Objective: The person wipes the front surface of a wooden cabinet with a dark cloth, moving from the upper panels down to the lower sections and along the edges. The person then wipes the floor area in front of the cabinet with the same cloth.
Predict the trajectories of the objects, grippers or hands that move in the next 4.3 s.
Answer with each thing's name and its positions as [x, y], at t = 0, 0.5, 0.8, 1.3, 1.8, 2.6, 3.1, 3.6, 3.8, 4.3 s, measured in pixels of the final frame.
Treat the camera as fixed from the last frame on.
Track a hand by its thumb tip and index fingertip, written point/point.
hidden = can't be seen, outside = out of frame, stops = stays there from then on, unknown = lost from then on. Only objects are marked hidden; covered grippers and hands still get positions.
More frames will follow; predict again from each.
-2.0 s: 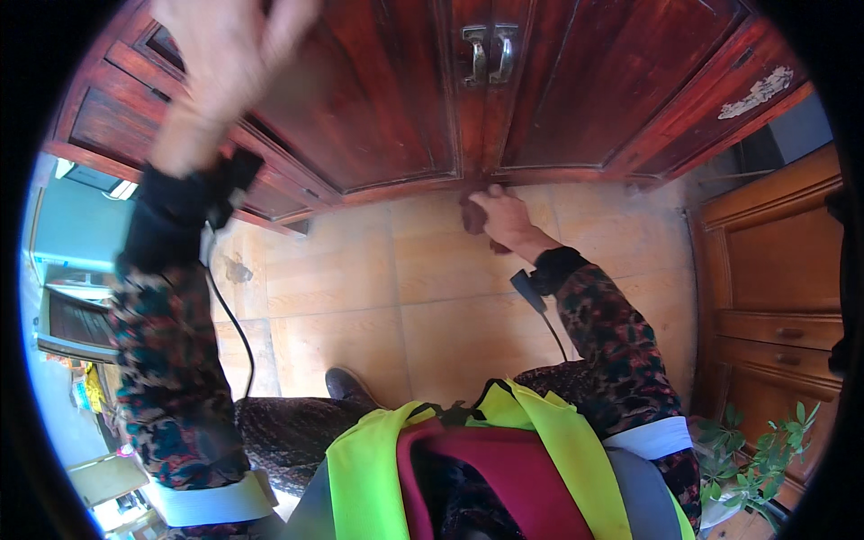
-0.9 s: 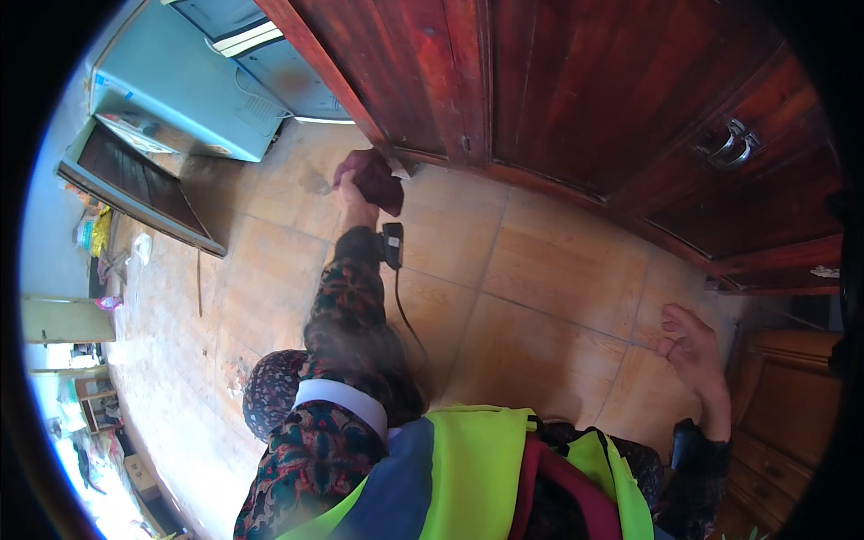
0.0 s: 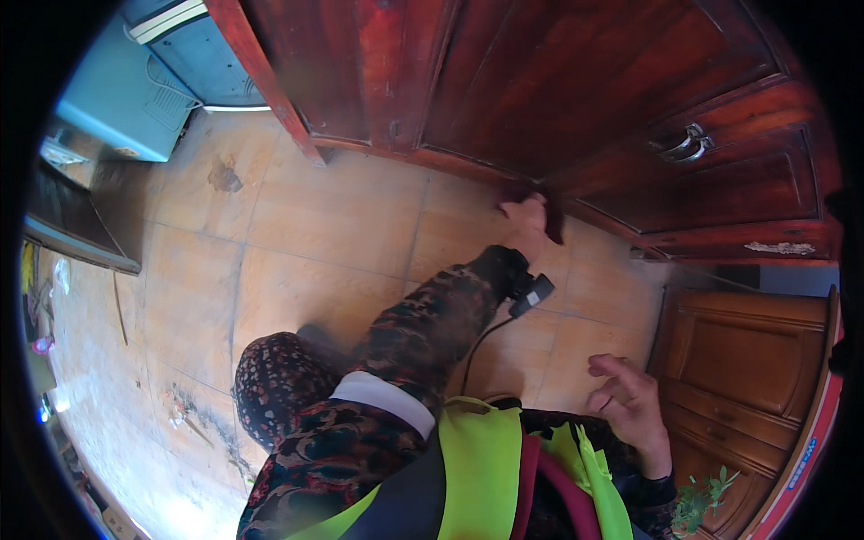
dark maroon cloth: [533, 209] [422, 183] [444, 181] [602, 243] [661, 296] [644, 396] [627, 427] [620, 413] [639, 340] [625, 381]
left hand: [536, 192]/[523, 193] [408, 163]/[415, 156] [436, 160]/[443, 152] [600, 219]/[610, 222] [667, 278]/[671, 285] [662, 184]/[699, 194] [641, 182]/[668, 163] [637, 175]/[667, 151] [630, 165]/[663, 144] [615, 148]/[652, 135]
right hand: [592, 404]/[594, 365] [567, 400]/[577, 368] [584, 416]/[595, 379] [621, 407]/[623, 378] [680, 354]/[682, 340] [652, 401]/[653, 402] [634, 433]/[612, 453] [625, 400]/[619, 416] [641, 338]/[643, 346] [626, 385]/[629, 391]

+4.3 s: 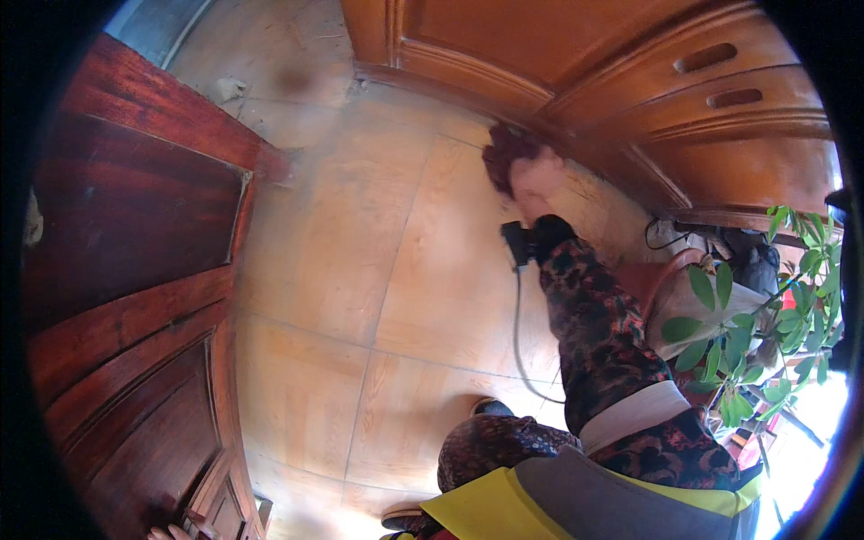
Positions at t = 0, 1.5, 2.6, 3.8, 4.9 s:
dark maroon cloth: [513, 155] [348, 262] [324, 223] [501, 173] [483, 200]
left hand: [194, 516]/[165, 519] [184, 516]/[163, 527] [182, 513]/[164, 527] [172, 507]/[156, 521] [174, 508]/[148, 515]
right hand: [521, 158]/[533, 148] [349, 248]/[328, 239] [344, 255]/[327, 228] [483, 196]/[497, 171] [486, 209]/[497, 183]

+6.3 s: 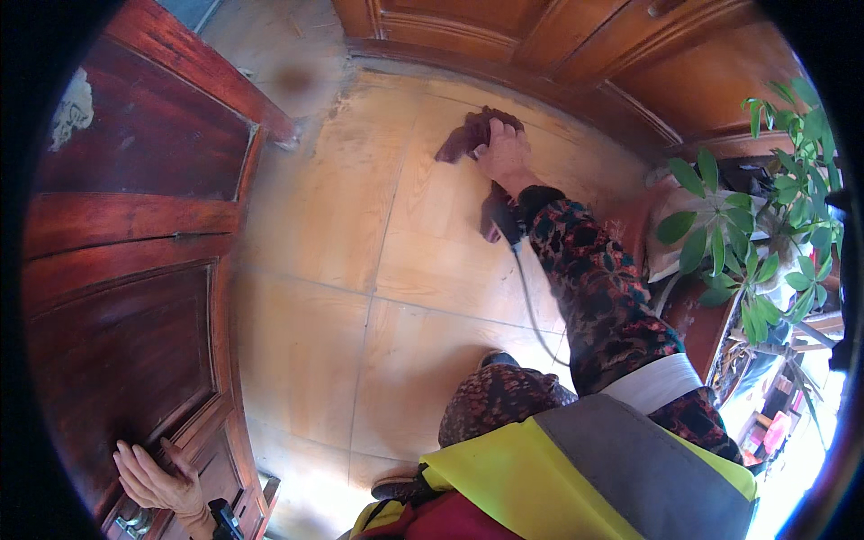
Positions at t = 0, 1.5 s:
dark maroon cloth: [482, 146] [388, 148]
left hand: [154, 443]/[126, 442] [167, 465]/[141, 467]
right hand: [478, 153]/[489, 132] [390, 161]/[375, 130]

